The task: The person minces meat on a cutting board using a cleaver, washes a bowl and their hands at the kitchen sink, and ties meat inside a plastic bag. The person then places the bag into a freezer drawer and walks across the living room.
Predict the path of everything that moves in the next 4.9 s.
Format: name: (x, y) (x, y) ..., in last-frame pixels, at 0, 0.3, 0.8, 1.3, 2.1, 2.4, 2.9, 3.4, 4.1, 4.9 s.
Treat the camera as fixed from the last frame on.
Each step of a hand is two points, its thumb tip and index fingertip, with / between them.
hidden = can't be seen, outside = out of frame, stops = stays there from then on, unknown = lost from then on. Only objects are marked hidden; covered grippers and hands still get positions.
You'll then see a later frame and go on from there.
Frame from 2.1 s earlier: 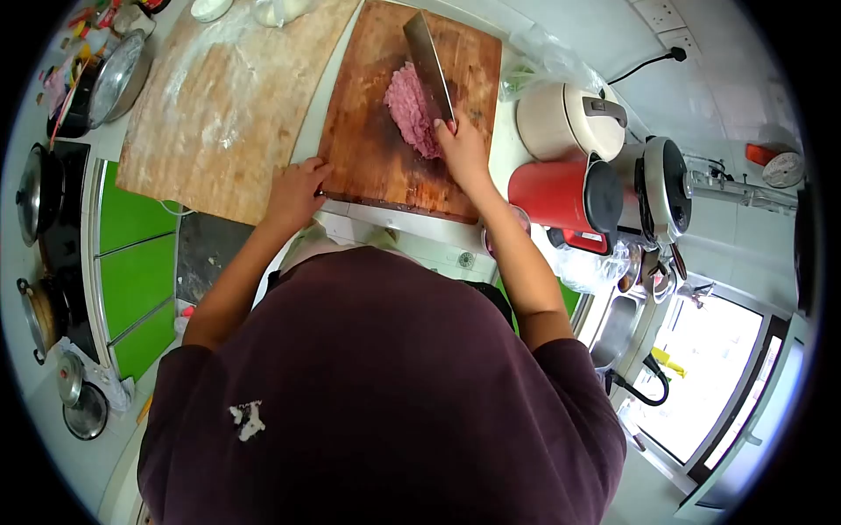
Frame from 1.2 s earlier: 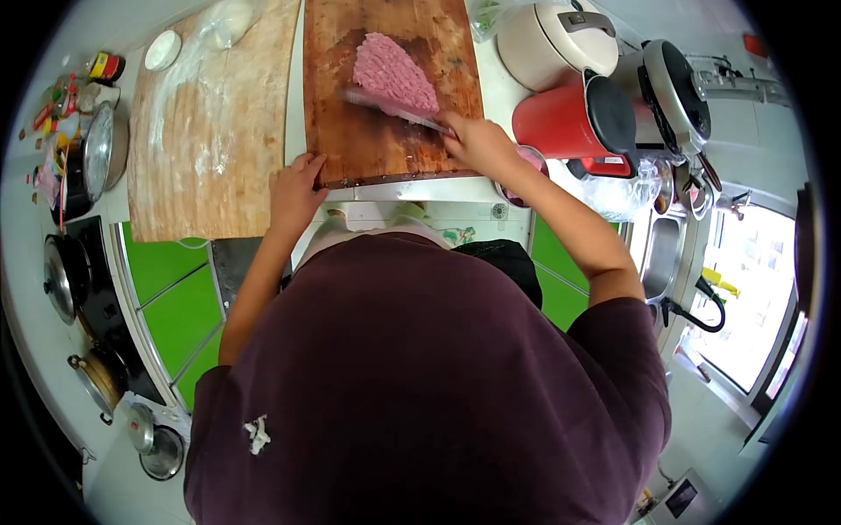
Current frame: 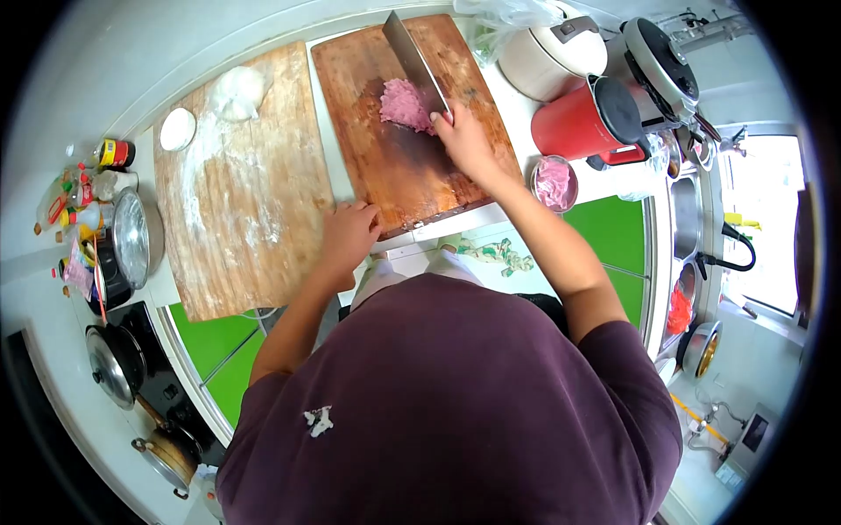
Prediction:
cleaver with red handle: (417, 63) (403, 81) (479, 125) (449, 70) (417, 71) (404, 100) (367, 137) (424, 107) (420, 82) (423, 72)
pile of pink minced meat: (405, 105) (412, 110) (416, 108) (403, 105) (396, 106) (404, 109) (404, 108) (398, 96) (405, 110) (414, 120)
left hand: (377, 231)/(375, 211) (368, 192)/(364, 171) (364, 190)/(361, 161) (363, 190)/(360, 161) (359, 188)/(358, 163) (359, 186)/(359, 162) (359, 186)/(356, 162) (359, 185)/(357, 163) (358, 184)/(357, 162) (368, 173)/(356, 161)
right hand: (434, 118)/(440, 118) (416, 136)/(427, 140) (475, 158)/(477, 169) (439, 125)/(442, 129) (417, 129)/(426, 133) (415, 142)/(424, 143) (401, 189)/(403, 166) (419, 145)/(428, 147) (433, 142)/(442, 145) (461, 116)/(469, 125)

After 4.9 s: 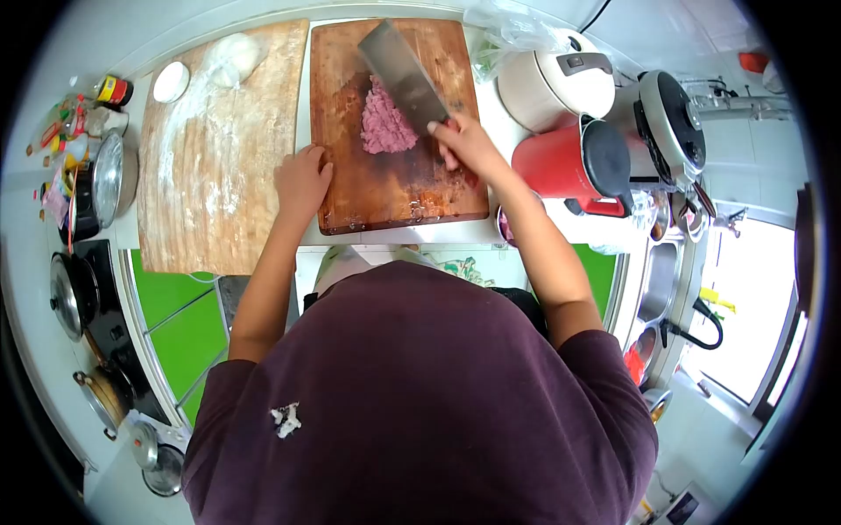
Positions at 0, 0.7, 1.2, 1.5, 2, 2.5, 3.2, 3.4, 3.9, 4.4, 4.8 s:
cleaver with red handle: (403, 76) (424, 59) (392, 83) (395, 131) (397, 93) (381, 106) (406, 115) (402, 105) (418, 97) (386, 93) (381, 117)
left hand: (327, 167)/(320, 151) (324, 222)/(314, 211) (319, 214)/(311, 202) (318, 197)/(311, 185) (309, 177)/(308, 172) (330, 170)/(326, 172) (327, 201)/(322, 190) stops
right hand: (431, 129)/(439, 139) (448, 75)/(462, 84) (435, 103)/(450, 102) (455, 152)/(450, 135) (426, 150)/(430, 139) (415, 158)/(418, 152) (424, 161)/(425, 149) (421, 158)/(423, 147) (434, 147)/(440, 144) (404, 144)/(412, 139) (407, 154)/(413, 147)

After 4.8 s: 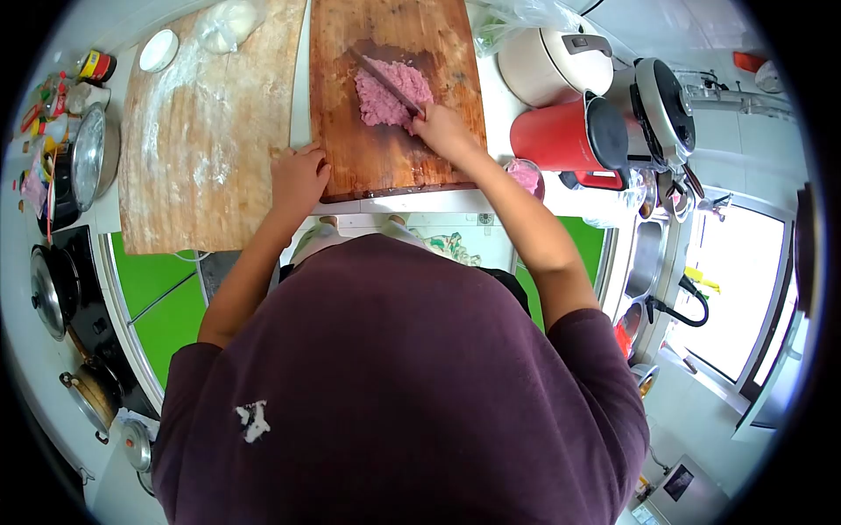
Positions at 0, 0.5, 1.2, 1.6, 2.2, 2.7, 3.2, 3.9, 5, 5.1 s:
cleaver with red handle: (386, 83) (398, 98) (403, 75) (408, 48) (391, 74) (389, 78) (330, 95) (418, 64) (419, 86) (416, 77)
pile of pink minced meat: (392, 94) (395, 98) (382, 86) (394, 90) (393, 92) (393, 88) (383, 87) (411, 91) (419, 100) (422, 99)
left hand: (325, 168)/(321, 158) (326, 166)/(322, 156) (319, 165)/(315, 155) (323, 164)/(317, 152) (322, 166)/(319, 154) (320, 168)/(317, 157) (306, 169)/(310, 157) (282, 150)/(288, 142) (341, 204)/(337, 171) (341, 206)/(337, 172)
right hand: (413, 120)/(418, 114) (431, 139)/(431, 127) (429, 119)/(429, 114) (434, 100)/(436, 96) (422, 109)/(425, 105) (417, 114)/(422, 107) (353, 152)/(357, 115) (379, 96)/(396, 91) (440, 127)/(443, 123) (442, 129)/(444, 124)

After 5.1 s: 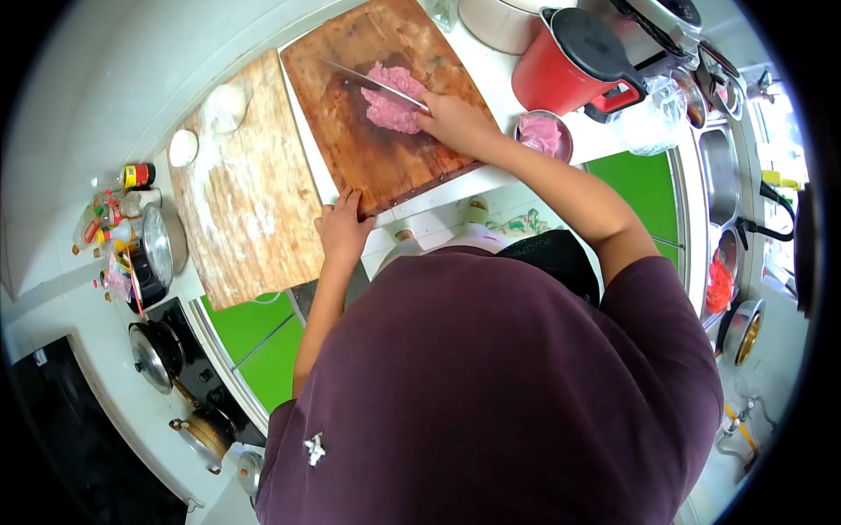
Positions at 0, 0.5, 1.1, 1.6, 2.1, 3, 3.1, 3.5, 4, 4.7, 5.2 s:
cleaver with red handle: (374, 84) (373, 85) (409, 54) (389, 96) (374, 94) (361, 88) (372, 95) (416, 69) (374, 79) (355, 98) (359, 105)
pile of pink minced meat: (394, 100) (394, 99) (394, 99) (393, 113) (387, 114) (376, 119) (381, 118) (383, 116) (370, 123) stops
right hand: (421, 119)/(425, 112) (420, 118)/(426, 110) (441, 74)/(449, 72) (446, 101)/(439, 92) (421, 114)/(418, 105) (407, 118)/(413, 109) (415, 118)/(422, 113) (447, 109)/(460, 112) (405, 117)/(419, 116) (401, 121)/(403, 117) (407, 123)/(411, 118)

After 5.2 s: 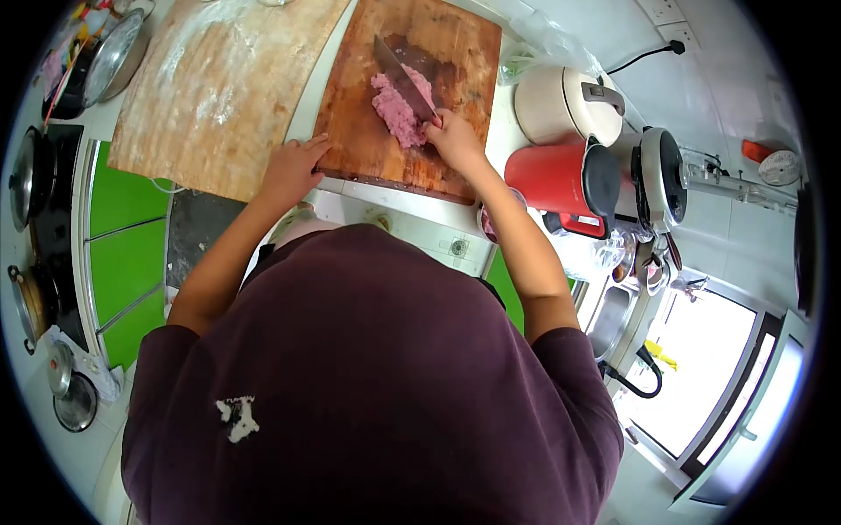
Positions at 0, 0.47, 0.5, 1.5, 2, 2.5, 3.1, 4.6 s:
cleaver with red handle: (403, 79) (389, 145) (384, 149) (407, 68) (378, 70) (422, 67) (414, 56) (441, 77)
pile of pink minced meat: (401, 106) (406, 104) (406, 104) (396, 96) (413, 90) (400, 94) (406, 100) (412, 102)
right hand: (429, 126)/(431, 123) (437, 177)/(433, 158) (438, 184)/(433, 163) (421, 115)/(426, 120) (395, 116)/(405, 106) (425, 103)/(428, 108) (428, 103)/(434, 104) (453, 118)/(459, 121)

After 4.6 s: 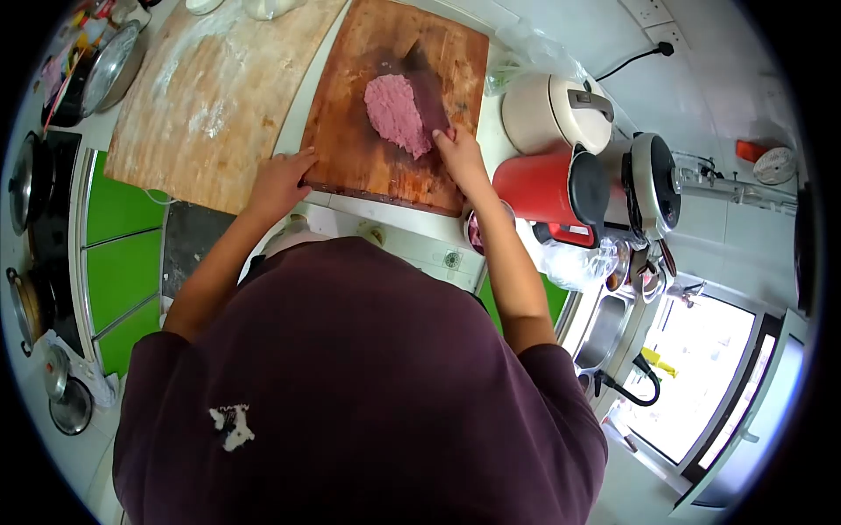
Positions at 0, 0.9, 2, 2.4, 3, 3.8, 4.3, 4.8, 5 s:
cleaver with red handle: (424, 89) (421, 93) (390, 88) (425, 85) (392, 90) (362, 144) (394, 84) (395, 87) (388, 103)
right hand: (436, 130)/(443, 132) (424, 141)/(427, 145) (400, 130)/(411, 138) (444, 127)/(451, 135) (413, 133)/(416, 133) (403, 178)/(400, 161) (411, 130)/(415, 121) stops

